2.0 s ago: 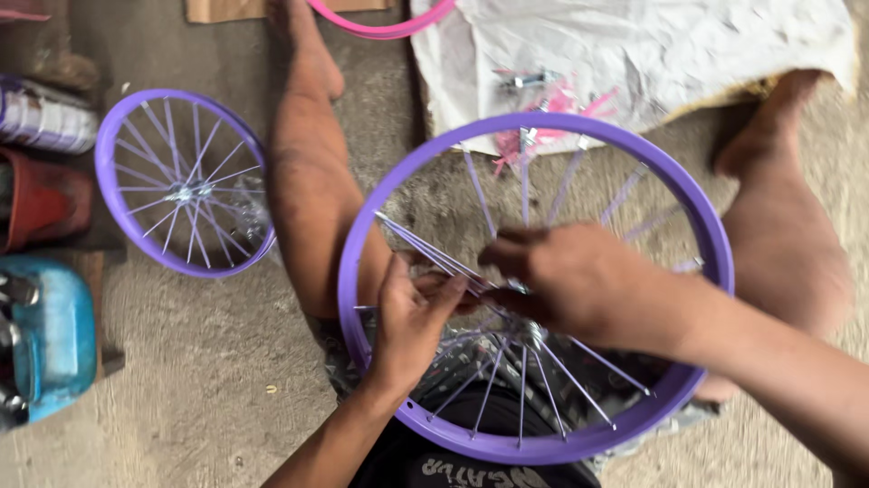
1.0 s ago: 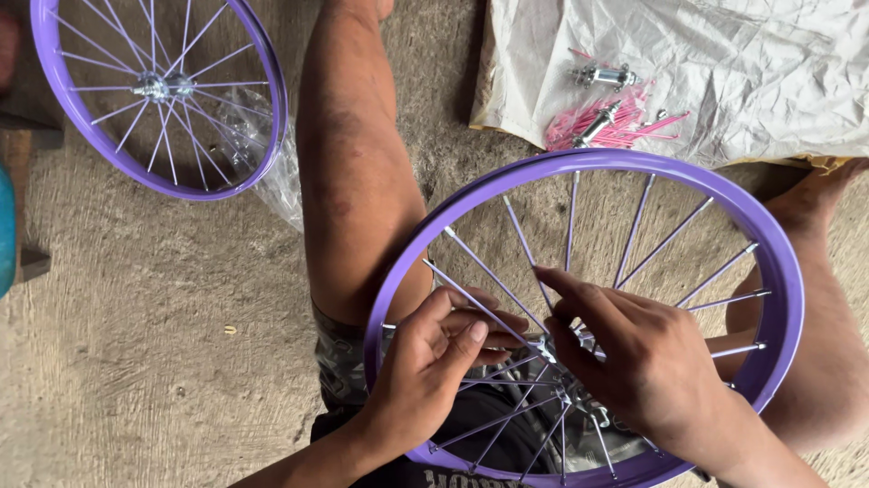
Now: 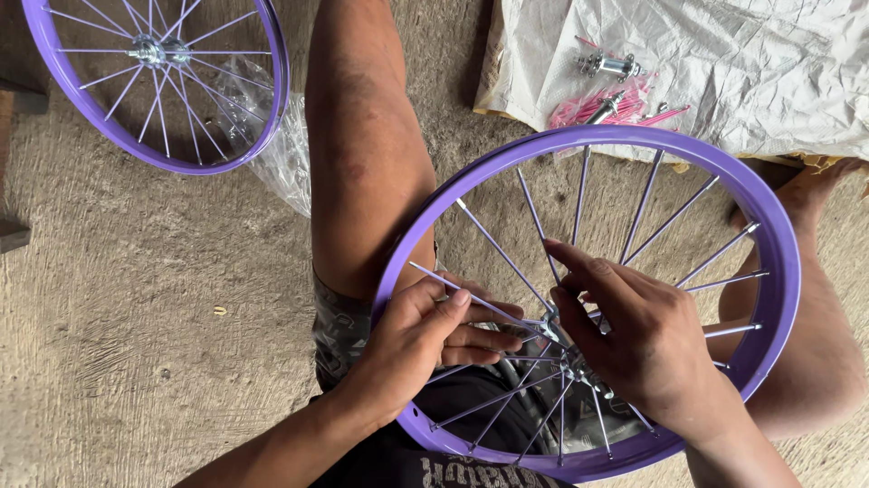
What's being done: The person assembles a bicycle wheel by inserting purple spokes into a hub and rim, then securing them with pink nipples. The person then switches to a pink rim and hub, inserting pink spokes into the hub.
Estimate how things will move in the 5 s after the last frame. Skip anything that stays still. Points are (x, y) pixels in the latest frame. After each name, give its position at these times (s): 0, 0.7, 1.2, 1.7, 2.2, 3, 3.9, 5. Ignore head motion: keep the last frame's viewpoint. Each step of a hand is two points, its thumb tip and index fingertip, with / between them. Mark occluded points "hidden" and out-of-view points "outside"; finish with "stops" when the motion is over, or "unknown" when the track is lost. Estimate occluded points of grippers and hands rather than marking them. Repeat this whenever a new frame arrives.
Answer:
purple spoked bicycle wheel: (584, 309) (661, 293) (670, 314) (720, 330) (743, 260) (623, 376) (783, 302) (764, 282)
left hand: (463, 295)/(489, 306) (417, 250)/(457, 263) (447, 267)/(478, 275) (456, 345)/(485, 321) outside (725, 48)/(734, 48) (732, 40)/(743, 35) (654, 30)/(680, 3)
right hand: (564, 303)/(558, 250) (606, 273)/(597, 152) (617, 282)/(616, 187) (664, 329)/(695, 203) (665, 281)/(706, 175) (603, 380)/(591, 360) (707, 338)/(765, 233) (688, 276)/(733, 157)

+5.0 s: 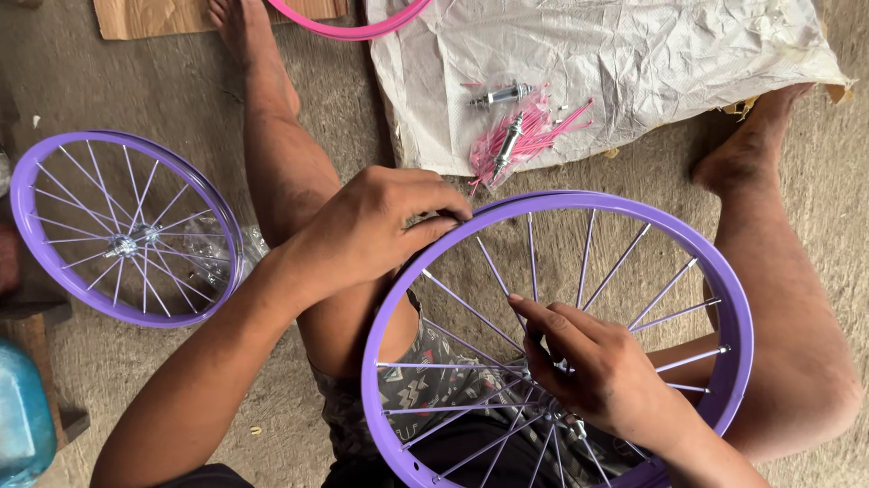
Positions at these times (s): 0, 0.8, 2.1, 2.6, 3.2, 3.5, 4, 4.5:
left hand: (454, 228)/(461, 211) (459, 225)/(462, 214) (455, 231)/(461, 217) (456, 229)/(465, 214) (463, 236)/(476, 210) (466, 231)/(478, 213) (462, 234)/(471, 216) (464, 241)/(481, 221)

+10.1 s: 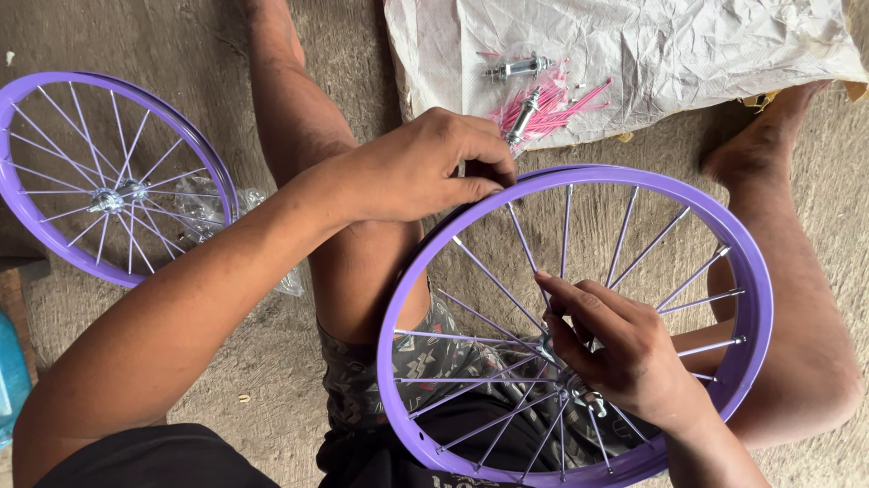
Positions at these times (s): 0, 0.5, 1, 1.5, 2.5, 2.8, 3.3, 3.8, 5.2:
left hand: (495, 201)/(508, 180) (491, 204)/(506, 184) (496, 199)/(506, 181) (500, 199)/(505, 181) (501, 202)/(507, 184) (498, 203)/(512, 183) (498, 202)/(508, 185) (505, 188)/(530, 167) (508, 221)/(497, 217)

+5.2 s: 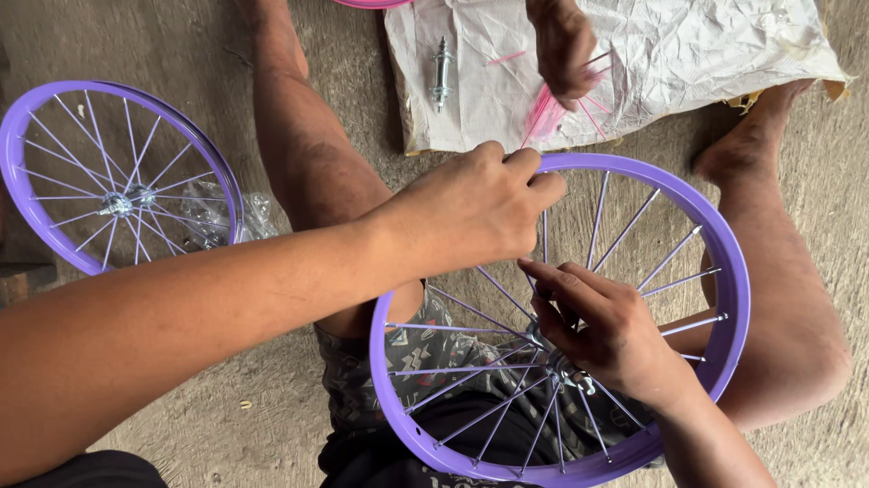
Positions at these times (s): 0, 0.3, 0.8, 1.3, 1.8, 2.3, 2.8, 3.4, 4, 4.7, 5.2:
purple spoked bicycle wheel: (559, 323) (562, 323) (563, 323) (566, 321) (565, 319) (561, 321) (561, 313) (564, 312) (558, 310) (531, 341) (554, 403)
left hand: (489, 208)/(479, 204) (489, 214)/(478, 208) (489, 208)/(476, 206) (477, 211)/(469, 201) (487, 211)/(475, 205) (490, 202)/(481, 200) (478, 215)/(476, 208) (491, 202)/(472, 205) (487, 328)/(495, 319) (494, 351)/(485, 344) (539, 448)/(536, 443)
right hand: (538, 308)/(523, 259) (539, 308)/(524, 258) (541, 309)/(523, 258) (544, 308)/(526, 254) (543, 307)/(527, 257) (559, 293)/(534, 252) (696, 228)/(679, 213) (666, 235)/(654, 220) (730, 232)/(732, 209) (688, 243)/(684, 245) (749, 345)/(760, 341)

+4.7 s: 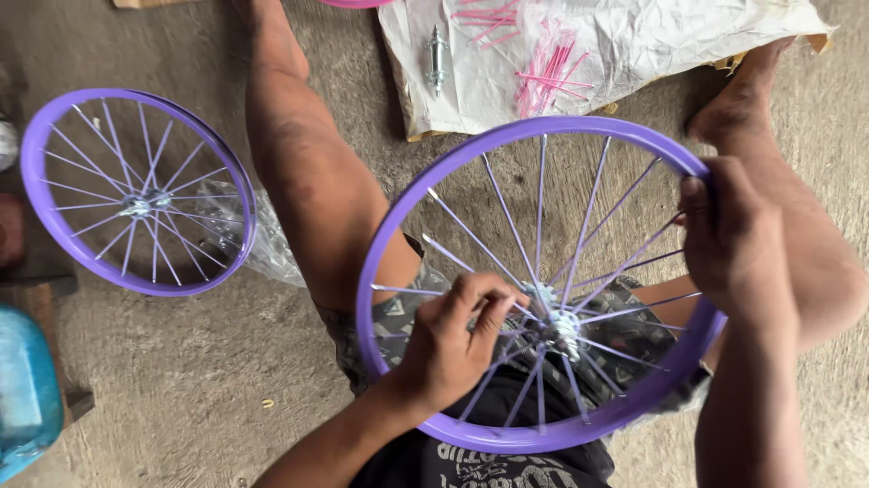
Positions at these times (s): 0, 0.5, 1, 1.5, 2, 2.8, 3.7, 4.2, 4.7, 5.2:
purple spoked bicycle wheel: (546, 287) (574, 344) (605, 312) (550, 320) (545, 276) (559, 317) (553, 235) (565, 254) (528, 281) (525, 308)
left hand: (510, 296)/(502, 289) (564, 372)/(561, 363) (552, 347)/(543, 330) (460, 196)/(453, 184) (362, 180)/(352, 172) (369, 198)/(363, 193) (501, 274)/(513, 270) (501, 255)/(498, 241) (480, 242)/(500, 243) (523, 279)/(543, 260)
right hand: (691, 177)/(688, 182) (762, 270)/(772, 267) (708, 31)/(710, 32) (615, 91)/(624, 82) (569, 69)/(578, 55) (583, 67)/(585, 58) (542, 100)/(548, 101) (496, 14)/(473, 16) (388, 170)/(367, 167) (487, 103)/(468, 110)

